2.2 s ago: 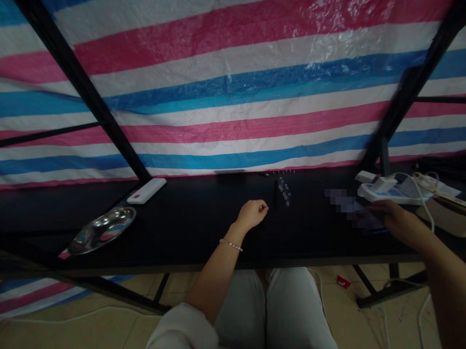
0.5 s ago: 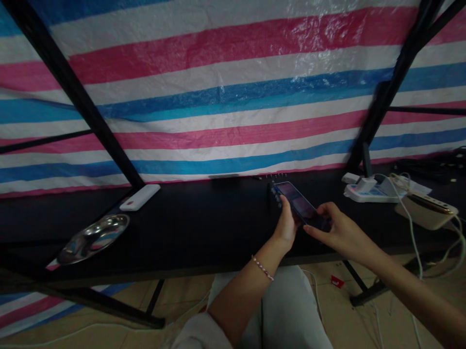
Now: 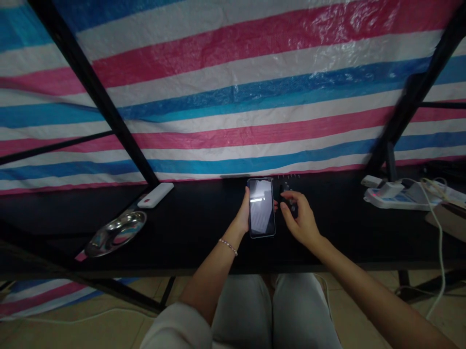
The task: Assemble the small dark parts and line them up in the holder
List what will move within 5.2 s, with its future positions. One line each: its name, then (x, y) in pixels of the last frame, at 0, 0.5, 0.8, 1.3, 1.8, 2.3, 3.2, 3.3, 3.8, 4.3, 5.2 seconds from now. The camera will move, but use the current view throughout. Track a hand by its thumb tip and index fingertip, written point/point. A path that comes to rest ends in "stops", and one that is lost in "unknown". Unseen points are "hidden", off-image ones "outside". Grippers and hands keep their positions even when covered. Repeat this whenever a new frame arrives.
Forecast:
left hand: (247, 188)/(274, 202) (239, 192)/(269, 202) (241, 194)/(263, 199) (242, 195)/(269, 202) (243, 195)/(269, 200) (244, 196)/(268, 197) stops
right hand: (283, 207)/(284, 196) (282, 210)/(280, 205) (279, 213)/(275, 208) (279, 214)/(274, 209) (277, 211)/(271, 206) (278, 213)/(272, 209) (280, 211)/(272, 204) (280, 212)/(273, 207) (280, 211)/(271, 204) (280, 213)/(271, 209) (281, 217)/(271, 214)

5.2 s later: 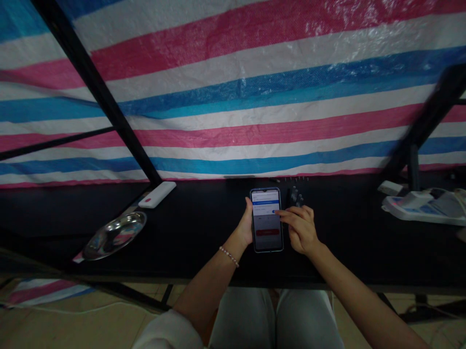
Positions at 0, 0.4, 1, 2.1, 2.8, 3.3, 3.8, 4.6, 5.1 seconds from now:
smartphone with dark blue case: (267, 220) (267, 221) (267, 221) (278, 213) (351, 217) (369, 227) stops
left hand: (248, 198)/(276, 201) (247, 198)/(276, 202) (248, 198)/(276, 203) (258, 197)/(291, 202) (254, 193)/(256, 191) (260, 201)/(260, 195) (264, 206)/(267, 206) (291, 215)/(293, 205) (293, 214)/(287, 209)
right hand: (291, 227)/(279, 223) (293, 224)/(283, 222) (293, 224)/(283, 222) (271, 237)/(295, 205) (343, 226)/(359, 210) (354, 231)/(370, 219) (339, 180)/(339, 171) (302, 204)/(311, 202) (299, 208)/(308, 211)

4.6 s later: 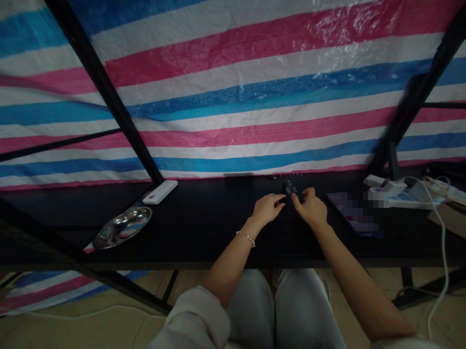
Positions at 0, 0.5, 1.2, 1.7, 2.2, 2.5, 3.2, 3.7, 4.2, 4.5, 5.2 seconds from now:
small black tube: (283, 197) (282, 197) (281, 199) (259, 199) (255, 196) (256, 197) (259, 197) (261, 195) (263, 197) (265, 197) (267, 199)
small translucent dark cap: hidden hidden (295, 200) (288, 190) (270, 193) (265, 198) (265, 198) (267, 197) (268, 196) (270, 196) (273, 197)
left hand: (285, 204)/(287, 196) (287, 205)/(282, 201) (286, 203)/(281, 203) (265, 194)/(263, 196) (259, 191)/(259, 195) (260, 191)/(260, 195) (262, 191)/(263, 195) (268, 195)/(266, 198) (271, 197)/(269, 199) (273, 200)/(271, 200) (274, 202)/(272, 200)
right hand: (294, 194)/(303, 193) (293, 199)/(301, 202) (294, 199)/(298, 202) (287, 193)/(286, 194) (272, 198)/(269, 191) (269, 203)/(265, 195) (269, 203)/(265, 196) (269, 203)/(265, 196) (271, 203)/(266, 197) (271, 203)/(266, 194) (275, 205)/(268, 190)

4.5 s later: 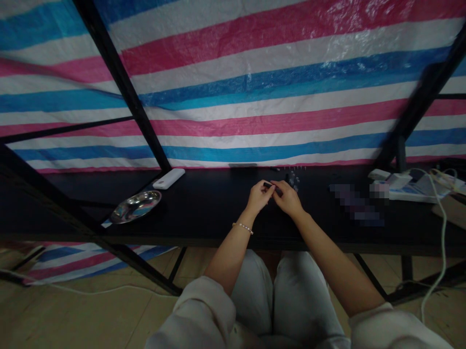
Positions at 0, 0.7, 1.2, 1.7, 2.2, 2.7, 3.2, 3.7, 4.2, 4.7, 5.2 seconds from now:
small black tube: (268, 185) (270, 187) (270, 187) (270, 187) (262, 191) (263, 188) (266, 187) (242, 182) stops
small translucent dark cap: (272, 184) (275, 185) (276, 185) (275, 185) (272, 185) (269, 184) (266, 184) (242, 179) stops
left hand: (275, 187)/(273, 188) (276, 190)/(274, 188) (276, 192)/(274, 190) (276, 191)/(274, 190) (267, 193)/(266, 192) (265, 194)/(265, 193) (268, 194)/(266, 194) (246, 189)/(243, 189) (244, 189)/(242, 190) (241, 198)/(237, 195) (271, 196)/(269, 192)
right hand: (273, 191)/(269, 182) (277, 193)/(271, 178) (278, 194)/(270, 178) (277, 194)/(270, 179) (284, 189)/(276, 181) (305, 177)/(301, 173) (304, 182)/(304, 178) (301, 182)/(302, 178) (303, 182)/(306, 176) (296, 191)/(305, 187) (294, 190)/(300, 190)

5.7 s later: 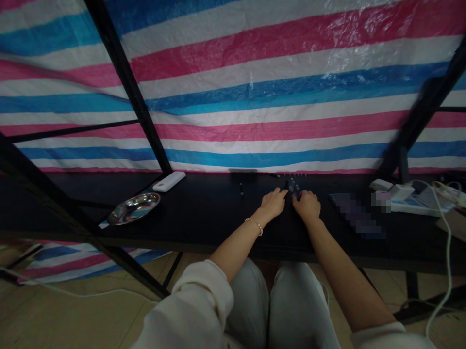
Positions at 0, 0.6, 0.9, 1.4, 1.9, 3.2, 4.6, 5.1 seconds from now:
small black tube: (285, 192) (276, 194) (263, 191) (262, 191) (261, 192) (263, 192) (268, 197) (274, 197)
small translucent dark cap: hidden hidden (295, 193) (293, 192) (276, 196) stops
left hand: (285, 201)/(288, 191) (278, 195)/(277, 194) (268, 191)/(265, 190) (267, 191)/(265, 189) (267, 190)/(264, 189) (265, 192)/(264, 190) (269, 195)/(266, 195) (273, 198)/(269, 198)
right hand: (293, 196)/(299, 196) (294, 195)/(299, 195) (295, 195)/(298, 196) (292, 194)/(293, 195) (279, 202)/(276, 199) (279, 202)/(275, 201) (278, 201)/(274, 198) (279, 205)/(272, 195)

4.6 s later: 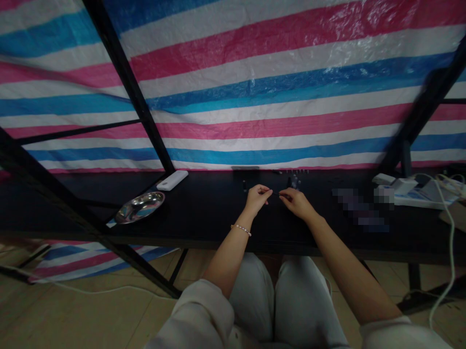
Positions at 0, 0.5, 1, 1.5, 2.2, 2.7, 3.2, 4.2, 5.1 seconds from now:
small black tube: (272, 193) (277, 193) (280, 197) (280, 198) (280, 198) (277, 195) (279, 194) (253, 187) (251, 188)
small translucent dark cap: (279, 195) (280, 195) (283, 199) (283, 201) (282, 200) (276, 192) (278, 191) (252, 182) (251, 183)
left hand: (273, 191)/(269, 192) (276, 194)/(272, 194) (277, 197)/(275, 197) (278, 198)/(276, 198) (278, 198)/(276, 198) (271, 190)/(270, 187) unknown
right hand: (281, 197)/(277, 195) (283, 201)/(275, 192) (281, 202)/(274, 193) (280, 203)/(272, 195) (278, 202)/(272, 195) (277, 198)/(277, 197) (277, 199)/(279, 199) (252, 190)/(253, 190) (250, 191)/(250, 192)

